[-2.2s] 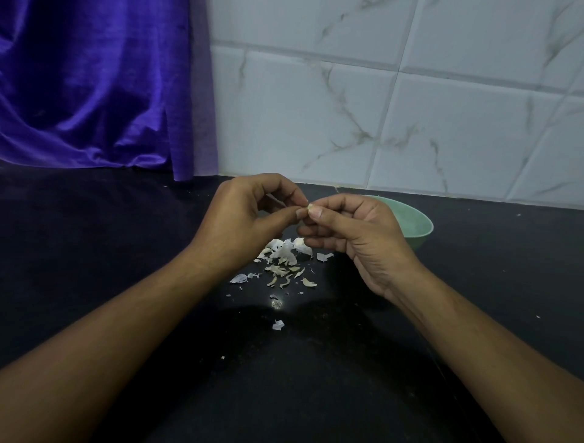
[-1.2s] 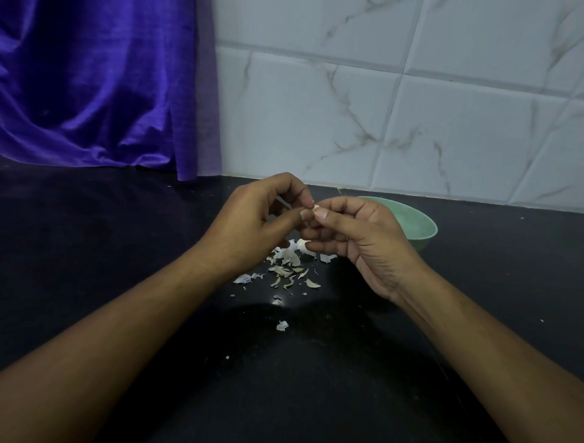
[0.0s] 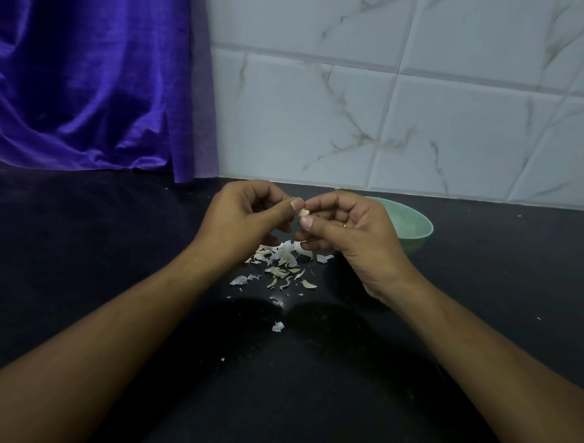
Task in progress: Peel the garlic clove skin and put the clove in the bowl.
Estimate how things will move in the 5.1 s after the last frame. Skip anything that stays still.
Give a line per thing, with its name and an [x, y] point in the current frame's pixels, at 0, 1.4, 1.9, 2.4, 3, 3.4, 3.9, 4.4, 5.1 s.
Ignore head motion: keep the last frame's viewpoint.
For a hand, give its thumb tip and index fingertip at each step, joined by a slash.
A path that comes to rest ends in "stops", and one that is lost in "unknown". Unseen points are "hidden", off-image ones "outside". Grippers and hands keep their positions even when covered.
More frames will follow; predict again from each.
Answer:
small peeled garlic clove: [304, 213] [346, 186] hidden hidden hidden hidden hidden hidden hidden
left hand: [298, 205]/[292, 212] [298, 208]/[284, 208] [290, 200]/[295, 227] [292, 214]/[277, 226] [282, 257]/[286, 252] [279, 273]/[288, 266] [279, 246]/[279, 240] [273, 255]/[272, 258] [278, 240]/[275, 241]
right hand: [306, 220]/[306, 211] [346, 190]/[352, 188] [386, 189]/[377, 194] [298, 242]/[300, 236] [300, 282]/[308, 271] [305, 275]/[307, 278] [288, 274]/[292, 260] [311, 240]/[305, 240] [320, 261]/[314, 263]

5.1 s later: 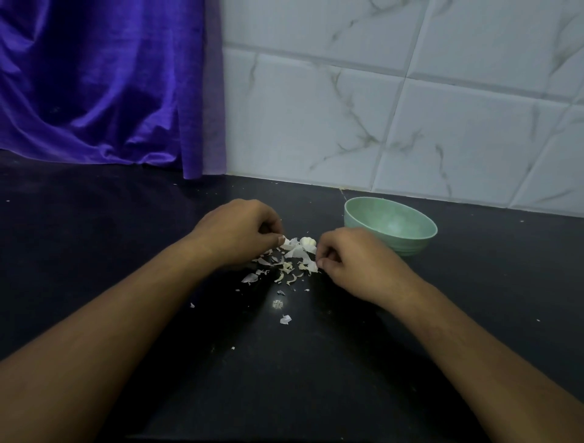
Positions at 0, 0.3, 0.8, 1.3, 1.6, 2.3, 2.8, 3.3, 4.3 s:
papery garlic bulb core: [308, 244] [308, 245] [309, 248] [293, 247] [285, 247] [270, 244] [262, 228] hidden hidden
pale yellow garlic clove: hidden hidden hidden hidden hidden hidden hidden [319, 251] [310, 218]
left hand: [285, 236]/[283, 238] [289, 257]/[298, 247] [267, 259]/[272, 247] [285, 245]/[287, 242] [287, 237]/[288, 234] [269, 226]/[276, 224] [265, 221]/[278, 208] [277, 233]/[281, 234] [315, 222]/[307, 222]
right hand: [326, 258]/[320, 260] [312, 253]/[304, 236] [308, 253]/[301, 248] [287, 253]/[295, 243] [301, 241]/[299, 242] [302, 243]/[306, 237] [307, 245]/[303, 243] [303, 259]/[310, 255] [311, 237]/[309, 221]

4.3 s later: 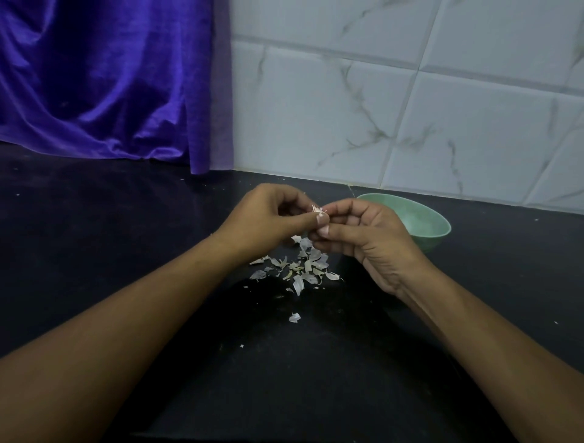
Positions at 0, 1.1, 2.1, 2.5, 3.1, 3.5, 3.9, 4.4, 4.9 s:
pale yellow garlic clove: [320, 215] [330, 199] [313, 246] [313, 262] [313, 244] [312, 246] [313, 246] [312, 247] [314, 252]
left hand: [325, 219]/[317, 218] [325, 205]/[323, 205] [309, 206]/[305, 209] [306, 243]/[305, 242] [312, 253]/[308, 246] [310, 254]/[306, 252] [311, 253]/[308, 250] [310, 251]/[307, 248] [315, 259]/[314, 256]
right hand: [321, 234]/[319, 218] [331, 209]/[331, 204] [312, 256]/[312, 246] [305, 264]/[304, 261] [315, 253]/[317, 246] [318, 255]/[317, 248] [316, 257]/[319, 247] [325, 255]/[319, 244] [323, 254]/[322, 249]

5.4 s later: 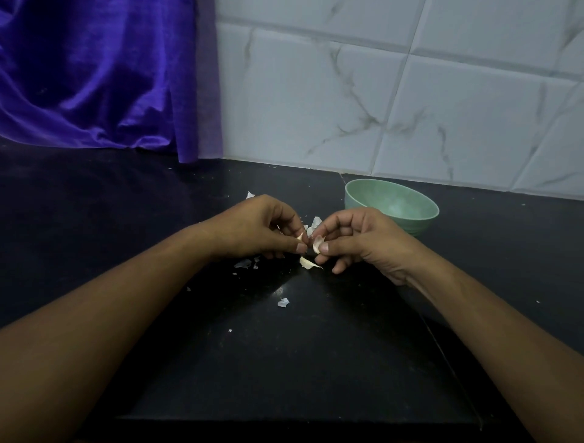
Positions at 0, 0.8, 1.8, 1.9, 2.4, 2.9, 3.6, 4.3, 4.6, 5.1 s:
pale yellow garlic clove: [300, 237] [304, 236] [312, 223] [312, 223] [313, 216] [317, 213] [313, 219] [321, 204] [318, 201] [323, 203]
left hand: [305, 248]/[303, 242] [312, 245]/[305, 241] [307, 223]/[302, 221] [308, 223]/[301, 221] [305, 212]/[303, 214] [313, 211]/[307, 209] [315, 217]/[308, 215] [315, 206]/[310, 206] [313, 207]/[306, 207] [303, 216]/[299, 220]
right hand: [320, 251]/[316, 241] [315, 249]/[317, 241] [319, 222]/[317, 223] [318, 222]/[316, 221] [320, 218]/[318, 217] [316, 221]/[315, 216] [316, 224]/[311, 217] [317, 210]/[308, 205] [319, 211]/[314, 207] [324, 203]/[325, 197]

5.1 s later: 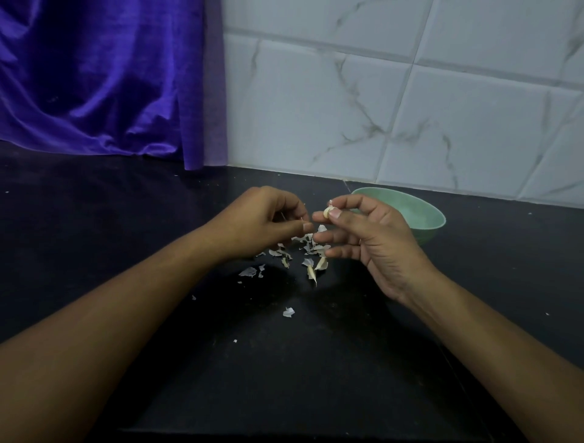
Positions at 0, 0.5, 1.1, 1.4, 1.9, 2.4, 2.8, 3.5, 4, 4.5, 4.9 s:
pale yellow garlic clove: [328, 212] [322, 219] [323, 213] [323, 214] [327, 224] [326, 209] [325, 214] [328, 210] [329, 212] [324, 220] [323, 220]
left hand: [308, 225]/[304, 229] [321, 230]/[309, 224] [315, 215]/[313, 211] [318, 217]/[311, 212] [320, 229]/[315, 224] [319, 210]/[315, 211] [320, 215]/[316, 218] [323, 221]/[315, 223] [313, 217]/[306, 221] [313, 216]/[313, 219] [321, 222]/[314, 220]
right hand: [330, 212]/[330, 206] [325, 215]/[327, 218] [323, 218]/[315, 218] [326, 220]/[314, 218] [331, 225]/[316, 228] [330, 213]/[316, 212] [328, 222]/[319, 209] [331, 217]/[337, 212] [329, 221]/[326, 210] [324, 229]/[324, 218] [323, 231]/[325, 220]

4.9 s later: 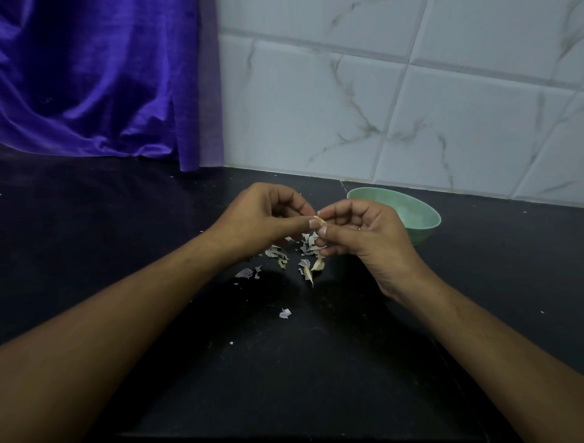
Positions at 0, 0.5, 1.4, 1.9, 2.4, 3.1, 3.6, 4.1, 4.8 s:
left hand: [316, 223]/[310, 221] [309, 218]/[307, 221] [311, 220]/[310, 225] [308, 214]/[308, 221] [307, 206]/[311, 219] [314, 218]/[311, 226] [319, 215]/[314, 215] stops
right hand: [319, 232]/[321, 221] [322, 225]/[321, 218] [324, 225]/[323, 219] [322, 222]/[319, 216] [325, 216]/[317, 208] [320, 224]/[316, 214] [321, 222]/[319, 213] [321, 223]/[316, 210] [322, 220]/[320, 211]

